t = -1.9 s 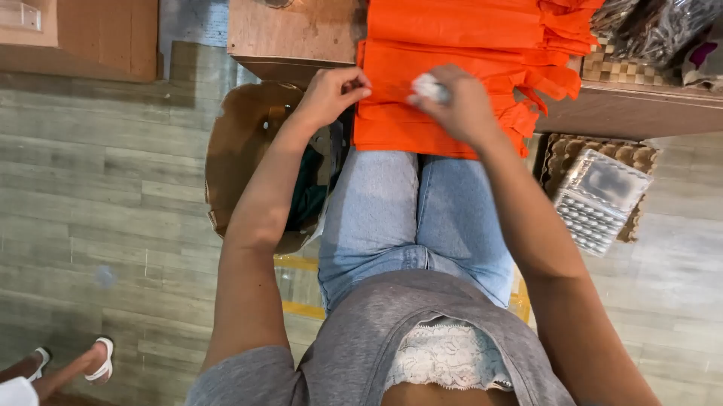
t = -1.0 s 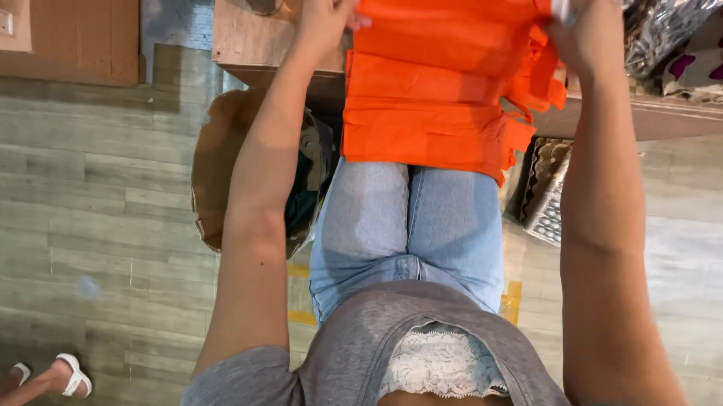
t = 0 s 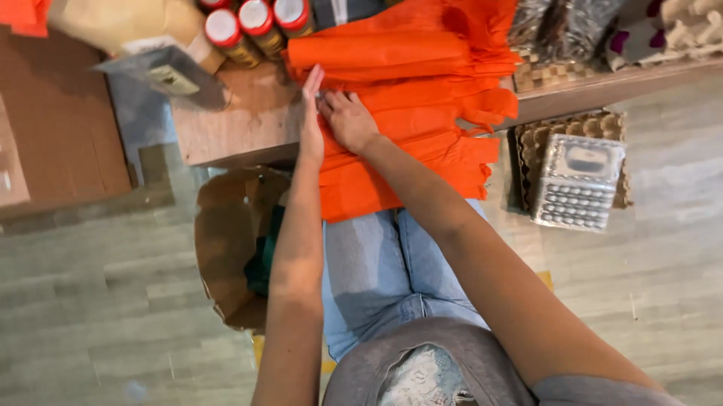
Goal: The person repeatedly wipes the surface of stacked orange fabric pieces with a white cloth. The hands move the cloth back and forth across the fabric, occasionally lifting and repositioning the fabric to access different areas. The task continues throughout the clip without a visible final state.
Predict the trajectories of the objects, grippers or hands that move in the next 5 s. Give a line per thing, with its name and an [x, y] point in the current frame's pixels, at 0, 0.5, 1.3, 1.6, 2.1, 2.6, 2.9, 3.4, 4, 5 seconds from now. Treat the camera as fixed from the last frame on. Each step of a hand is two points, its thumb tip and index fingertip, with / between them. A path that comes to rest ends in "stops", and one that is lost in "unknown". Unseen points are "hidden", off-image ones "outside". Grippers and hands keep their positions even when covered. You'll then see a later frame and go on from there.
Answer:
white cloth: [322, 101] [438, 82] [386, 139] [454, 120] [407, 146] [503, 154] [472, 136] [441, 123] [468, 126] [446, 24]
orange fabric bag: [401, 135] [401, 135] [401, 135] [401, 135] [401, 135] [401, 135] [403, 137] [399, 131] [405, 123] [394, 53]
left hand: [307, 93]/[316, 68] [328, 100]/[327, 77] [328, 137]/[327, 115] [328, 137]/[330, 114] [327, 136]/[335, 113] [389, 179]/[380, 148] [374, 166]/[379, 157] [353, 160]/[358, 155] [342, 166]/[339, 161] [321, 142]/[309, 145]
right hand: [325, 110]/[316, 95] [435, 96]/[441, 83] [394, 146]/[389, 134] [461, 132]/[457, 121] [410, 147]/[411, 144] [509, 160]/[510, 147] [467, 149]/[475, 126] [435, 136]/[442, 122] [481, 136]/[474, 121] [466, 29]/[459, 25]

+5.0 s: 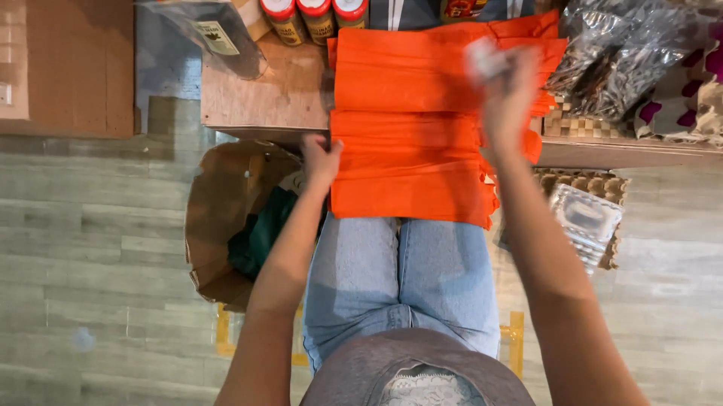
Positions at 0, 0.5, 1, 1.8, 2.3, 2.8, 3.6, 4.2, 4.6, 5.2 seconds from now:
white cloth: [486, 60] [359, 124] [497, 130] [465, 136] [430, 158] [517, 174] [358, 187] [353, 185] [431, 161] [385, 142]
orange fabric bag: [409, 158] [409, 158] [409, 158] [409, 158] [409, 158] [409, 158] [409, 158] [413, 159] [416, 150] [423, 71]
left hand: [336, 141]/[324, 141] [347, 151]/[342, 137] [350, 155]/[347, 145] [344, 160]/[341, 141] [347, 161]/[341, 141] [325, 158]/[317, 140] [329, 202]/[333, 187] [343, 198]/[340, 187] [347, 168]/[345, 165] [367, 89]/[367, 68]
right hand: [504, 69]/[499, 63] [369, 126]/[366, 122] [495, 131]/[502, 129] [462, 148]/[460, 135] [440, 173]/[436, 162] [529, 177]/[527, 177] [354, 213]/[359, 193] [358, 199]/[357, 193] [444, 186]/[436, 170] [514, 49]/[506, 39]

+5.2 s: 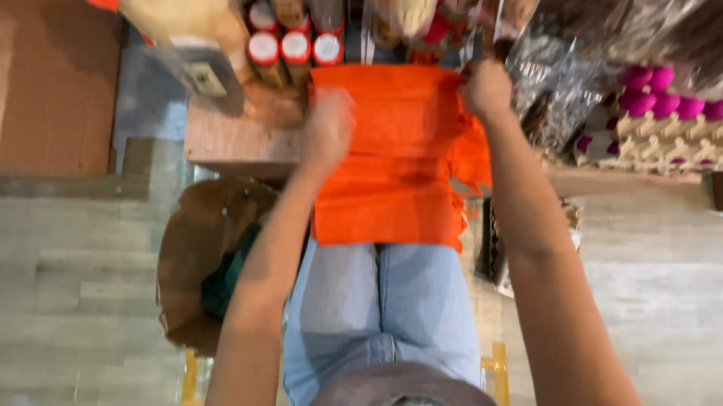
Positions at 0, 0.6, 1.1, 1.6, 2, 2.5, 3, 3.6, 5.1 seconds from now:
white cloth: [364, 169] [322, 153] [328, 161] [335, 170] [426, 180] [353, 196] [454, 209] [503, 257] [386, 223]
orange fabric bag: [395, 107] [399, 122] stops
left hand: [346, 120]/[346, 102] [326, 173]/[308, 153] [327, 187]/[322, 158] [317, 180]/[321, 158] [318, 179]/[322, 160] [318, 181]/[321, 160] [319, 180]/[322, 161] [312, 211]/[307, 198] [317, 240]/[314, 218]
right hand: [472, 90]/[464, 81] [335, 168]/[330, 163] [427, 150]/[422, 140] [343, 186]/[338, 174] [428, 186]/[433, 187] [349, 219]/[345, 209] [452, 215]/[451, 210] [509, 255]/[505, 251] [391, 227]/[379, 220]

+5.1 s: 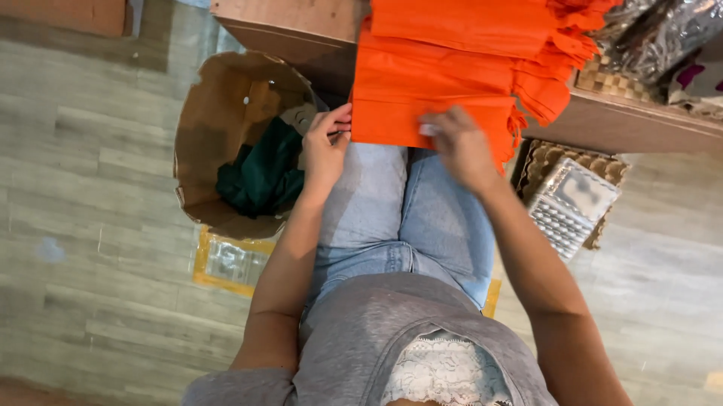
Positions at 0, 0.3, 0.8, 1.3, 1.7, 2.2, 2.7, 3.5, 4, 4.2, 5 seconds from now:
white cloth: [429, 129] [374, 118] [374, 130] [380, 123] [395, 121] [468, 115] [545, 121] outside [508, 15] [482, 24] [401, 53]
orange fabric bag: [438, 88] [438, 88] [438, 88] [436, 90] [437, 88] [440, 84] [443, 82] outside [461, 18] stops
left hand: [348, 134]/[350, 106] [344, 133]/[348, 107] [346, 133]/[351, 108] [352, 117]/[357, 111] [359, 117]/[368, 103] [372, 99]/[365, 97] [373, 73]/[369, 75] [373, 79]/[346, 59] [362, 91]/[359, 75] [362, 92]/[355, 73] [381, 45]/[391, 27]
right hand: [433, 134]/[422, 123] [370, 139]/[368, 109] [370, 132]/[369, 124] [373, 128]/[374, 120] [383, 129]/[388, 117] [467, 127]/[466, 113] [529, 128]/[536, 113] outside [414, 104]/[425, 96] [480, 111]/[495, 108] [405, 47]/[411, 40]

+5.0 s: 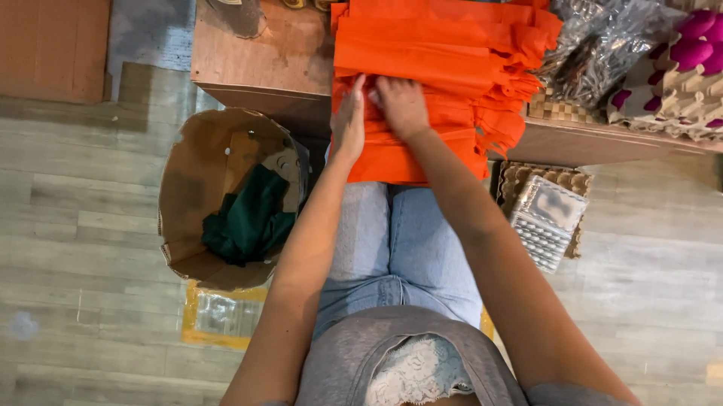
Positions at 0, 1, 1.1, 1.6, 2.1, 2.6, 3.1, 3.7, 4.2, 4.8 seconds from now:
white cloth: [374, 96] [423, 121] [356, 139] [448, 158] [503, 197] [402, 180] [362, 174] stops
left hand: [356, 92]/[362, 75] [337, 123]/[342, 104] [338, 126]/[339, 105] [352, 127]/[351, 104] [354, 178]/[363, 154] [343, 174]/[339, 144] [334, 173]/[330, 144] stops
right hand: [376, 90]/[382, 83] [440, 113]/[437, 97] [370, 135]/[366, 125] [464, 144]/[463, 134] [522, 185]/[521, 179] [397, 170]/[396, 153] [350, 179]/[346, 145] stops

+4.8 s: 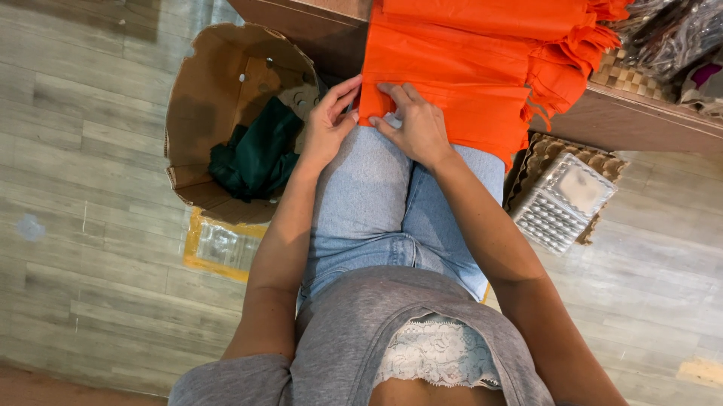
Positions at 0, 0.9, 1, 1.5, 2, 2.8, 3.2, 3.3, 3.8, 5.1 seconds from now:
white cloth: [392, 121] [389, 121] [390, 118] [438, 154] [443, 150] hidden hidden hidden [363, 85] [412, 50]
orange fabric bag: [448, 80] [447, 80] [448, 80] [449, 72] [449, 70] outside outside outside outside outside
left hand: [359, 114]/[359, 78] [366, 104]/[371, 94] [368, 102]/[372, 97] [372, 89]/[374, 85] [372, 88]/[374, 85] outside outside outside [373, 53]/[374, 41] outside
right hand: [376, 121]/[380, 88] [380, 107]/[381, 106] [379, 108]/[382, 107] [438, 110]/[442, 110] [463, 113]/[457, 103] outside outside outside [381, 66]/[376, 53] [417, 26]/[417, 12]

